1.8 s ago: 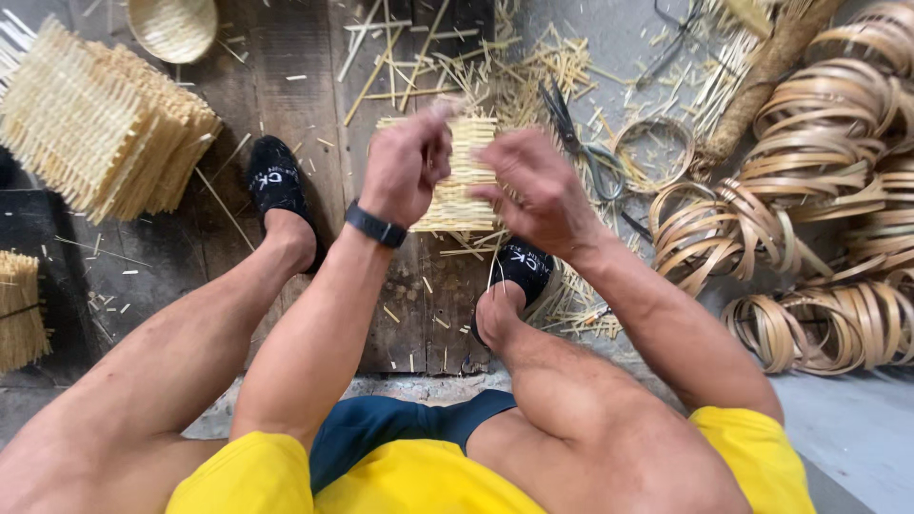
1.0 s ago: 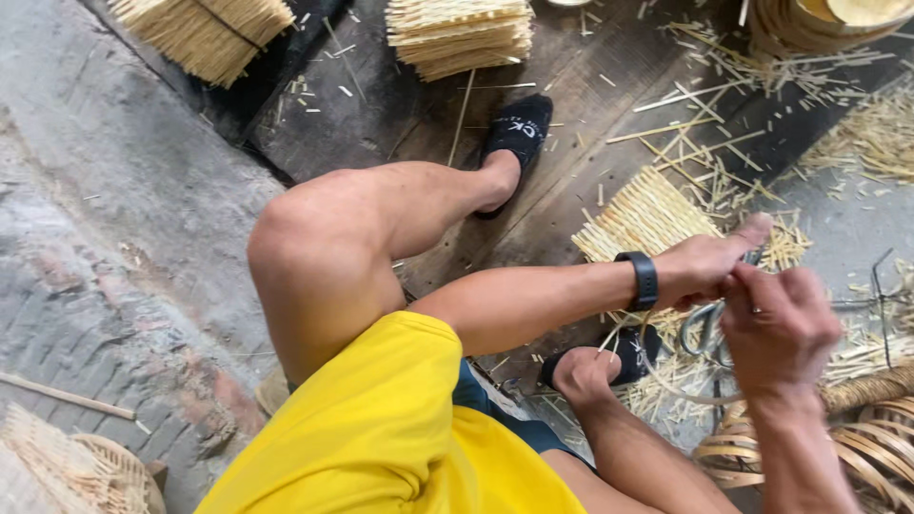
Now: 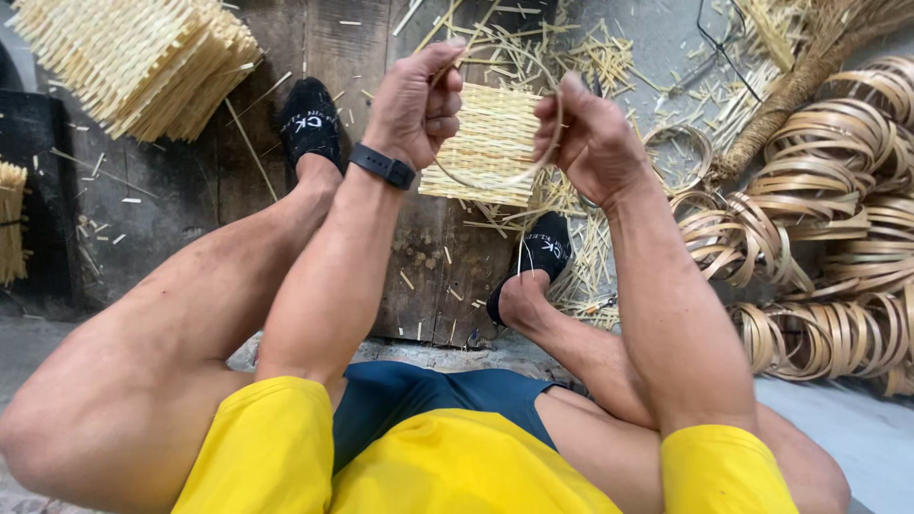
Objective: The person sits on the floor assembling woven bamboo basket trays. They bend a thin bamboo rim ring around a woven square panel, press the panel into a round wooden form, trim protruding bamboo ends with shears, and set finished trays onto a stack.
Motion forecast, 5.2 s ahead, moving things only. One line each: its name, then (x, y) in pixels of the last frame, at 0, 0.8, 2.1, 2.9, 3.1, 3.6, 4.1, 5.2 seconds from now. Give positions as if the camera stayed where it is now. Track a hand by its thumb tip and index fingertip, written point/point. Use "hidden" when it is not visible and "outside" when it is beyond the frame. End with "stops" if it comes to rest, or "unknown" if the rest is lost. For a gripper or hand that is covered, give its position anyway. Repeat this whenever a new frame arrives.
woven square bamboo panel: (486, 143) (486, 143) (486, 143) (487, 147) (487, 144) (484, 160) (500, 129) (505, 141)
thin bamboo rim ring: (493, 117) (483, 148) (476, 154) (484, 156) (484, 153) (481, 159) (483, 144) (497, 147)
large metal shears: (602, 142) (602, 142) (602, 142) (602, 142) (602, 142) (602, 142) (608, 142) (561, 155)
left hand: (459, 47)/(451, 66) (442, 132)/(441, 123) (439, 135)/(433, 130) (499, 98)/(488, 107) (502, 96)/(486, 108) (508, 112)/(503, 105) (482, 183)/(475, 148) (500, 179)/(504, 124)
right hand: (557, 89)/(550, 114) (525, 149)/(531, 142) (519, 141)/(524, 138) (518, 139)/(521, 149) (516, 127)/(518, 143) (690, 126)/(704, 137) (603, 188)/(628, 161) (568, 172)/(590, 168)

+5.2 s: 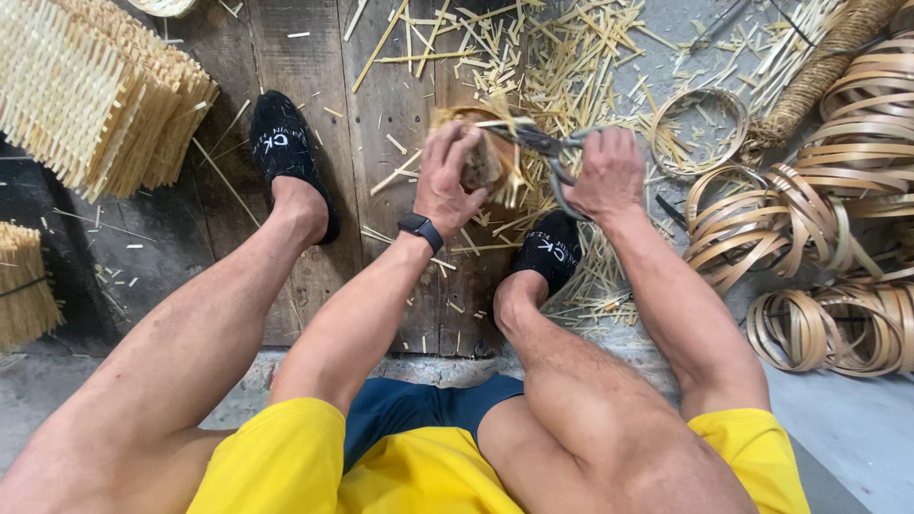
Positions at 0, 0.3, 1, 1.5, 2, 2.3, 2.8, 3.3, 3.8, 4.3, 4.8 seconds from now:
woven square bamboo panel: (480, 148) (475, 147) (474, 159) (469, 161) (464, 161) (464, 158) (465, 162) (462, 165) (464, 169) (481, 190) (468, 191)
thin bamboo rim ring: (476, 153) (472, 154) (471, 164) (468, 166) (464, 164) (462, 162) (464, 165) (461, 166) (464, 169) (481, 188) (468, 191)
round wooden form with block handle: (477, 156) (470, 156) (474, 166) (470, 169) (466, 166) (462, 163) (465, 164) (462, 165) (466, 172) (481, 198) (470, 188)
large metal shears: (554, 148) (567, 154) (560, 158) (556, 157) (555, 153) (552, 153) (552, 158) (554, 154) (591, 129) (600, 118) (600, 118)
left hand: (483, 188)/(476, 131) (484, 190)/(479, 134) (464, 196)/(486, 149) (465, 201)/(490, 170) (483, 197)/(462, 133) (478, 198)/(468, 133) (462, 189)/(462, 133) (480, 200)/(485, 148) (456, 153)/(440, 121) (472, 157)/(471, 144) (438, 189)/(447, 190)
right hand: (568, 163)/(593, 157) (581, 162)/(603, 156) (581, 165)/(596, 159) (571, 167)/(596, 158) (568, 166)/(592, 155) (581, 161)/(596, 164) (572, 171)/(592, 161) (564, 174)/(596, 160) (582, 163)/(618, 158) (506, 173)/(506, 167) (502, 191)/(505, 201)

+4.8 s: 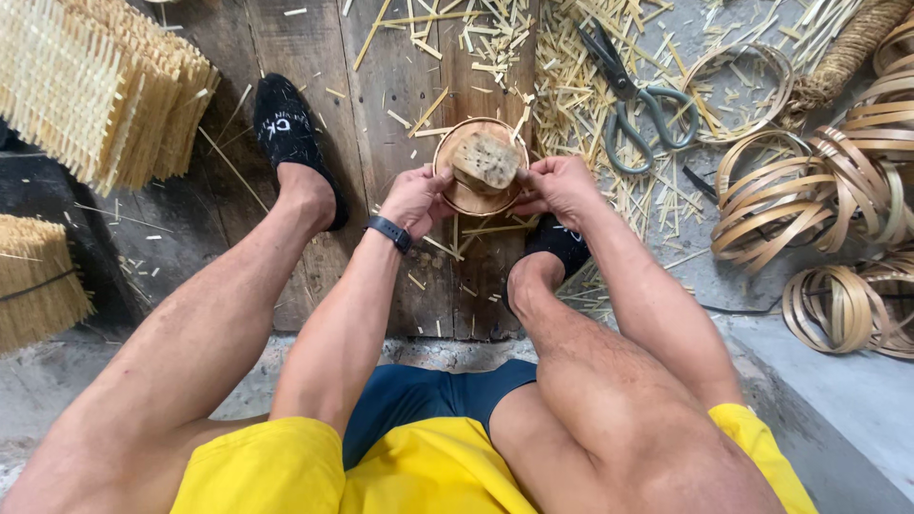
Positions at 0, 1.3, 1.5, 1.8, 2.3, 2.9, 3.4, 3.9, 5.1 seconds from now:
woven square bamboo panel: (481, 167) (494, 125) (479, 113) (383, 69) hidden hidden hidden hidden hidden
thin bamboo rim ring: (481, 167) (494, 125) (479, 113) (383, 69) hidden hidden hidden hidden hidden
round wooden form with block handle: (483, 164) (501, 130) (492, 128) (528, 129) (509, 129) (458, 115) (455, 116) (455, 116) hidden
woven square bamboo panel: (50, 86) (50, 86) (50, 86) (50, 86) (50, 86) (50, 86) (28, 38) hidden (442, 138)
left hand: (449, 166)/(459, 167) (481, 96)/(479, 84) (444, 68)/(453, 71) outside/(339, 21) (445, 59)/(451, 88) (217, 44)/outside (111, 83)/(51, 53) outside (394, 141)/(366, 121)
right hand: (517, 166)/(521, 176) (486, 141)/(497, 139) (490, 140)/(492, 131) (551, 130)/(536, 114) (530, 129)/(511, 121) (507, 134)/(501, 125) (521, 156)/(514, 158) (529, 133)/(517, 137) (682, 118)/(690, 107)

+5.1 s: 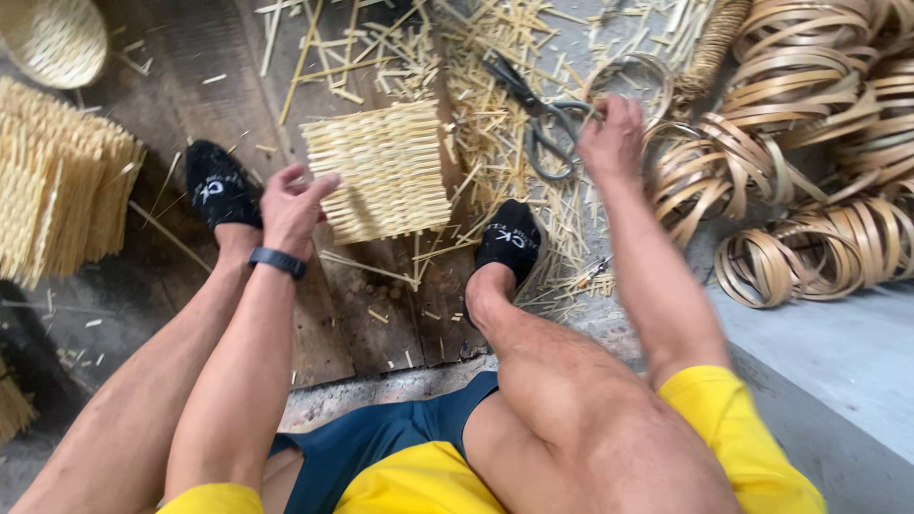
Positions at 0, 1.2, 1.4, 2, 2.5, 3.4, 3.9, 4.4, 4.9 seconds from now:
thin bamboo rim ring: (628, 94) (476, 281) (494, 301) (463, 305) (438, 225) (370, 179) (379, 174) stops
thin bamboo rim ring: (628, 94) hidden hidden hidden hidden (676, 126) stops
left hand: (332, 181)/(302, 167) (431, 182)/(432, 187) (429, 211)/(431, 218) (374, 160)/(422, 220) (372, 132)/(370, 165) (318, 149)/(312, 146) (339, 167)/(332, 163) stops
right hand: (590, 120)/(594, 110) (488, 299)/(503, 273) (454, 235)/(465, 220) (398, 242)/(407, 233) (490, 133)/(479, 174) (436, 134)/(440, 128) (434, 154)/(433, 144) stops

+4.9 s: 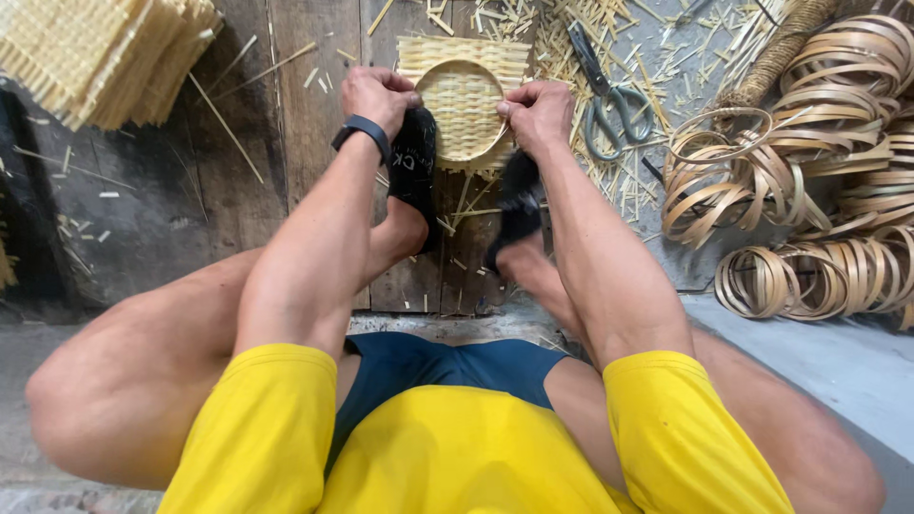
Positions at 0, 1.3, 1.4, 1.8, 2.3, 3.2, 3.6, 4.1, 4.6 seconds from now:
round wooden form with block handle: hidden hidden hidden hidden hidden (471, 107) (491, 87) (486, 99) (492, 102)
large metal shears: (601, 90) (601, 90) (601, 90) (601, 90) (601, 90) (601, 88) (595, 142) (571, 116) (570, 121)
woven square bamboo panel: (461, 103) (468, 104) (464, 102) (463, 98) (453, 98) (484, 94) (496, 80) (492, 90) (498, 95)
thin bamboo rim ring: (460, 110) (467, 114) (463, 114) (461, 107) (452, 108) (471, 107) (490, 87) (485, 97) (492, 101)
left hand: (414, 96)/(409, 87) (472, 49)/(472, 52) (473, 51)/(471, 54) (464, 36)/(435, 15) (423, 59)/(414, 63) (489, 149)/(464, 105) (505, 118)/(514, 83) (501, 133)/(473, 76) (497, 138)/(487, 74)
right hand: (503, 106)/(508, 98) (492, 91)/(500, 95) (489, 83)/(498, 90) (486, 31)/(486, 40) (434, 45)/(451, 53) (604, 141)/(631, 106) (581, 166)/(601, 162) (561, 140)/(592, 124) (591, 133)/(605, 134)

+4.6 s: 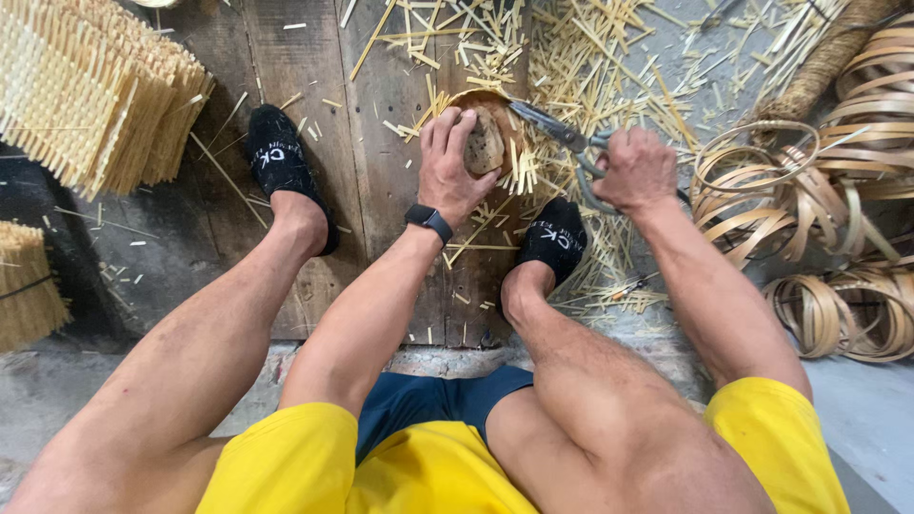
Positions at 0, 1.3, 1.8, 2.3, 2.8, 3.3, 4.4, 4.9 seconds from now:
round wooden form with block handle: (481, 140) (474, 152) (472, 148) (467, 154) (464, 150) (464, 152) (476, 181) (470, 166)
large metal shears: (578, 144) (553, 129) (538, 132) (534, 131) (550, 131) (550, 138) (626, 116) (626, 116)
woven square bamboo panel: (481, 138) (472, 145) (469, 144) (464, 147) (464, 147) (464, 149) (480, 171) (471, 170)
thin bamboo rim ring: (481, 138) (474, 151) (472, 147) (467, 153) (464, 149) (464, 149) (480, 170) (471, 170)
left hand: (492, 174)/(471, 114) (473, 179)/(491, 133) (475, 186)/(498, 139) (445, 190)/(492, 165) (443, 185)/(464, 124) (438, 178)/(475, 137) (476, 134)/(478, 120) (443, 131)/(450, 123)
right hand: (602, 157)/(618, 158) (573, 147)/(598, 137) (572, 147)/(586, 140) (566, 136)/(587, 136) (577, 133)/(596, 138) (573, 146)/(598, 144) (506, 166)/(512, 154) (509, 175)/(509, 176)

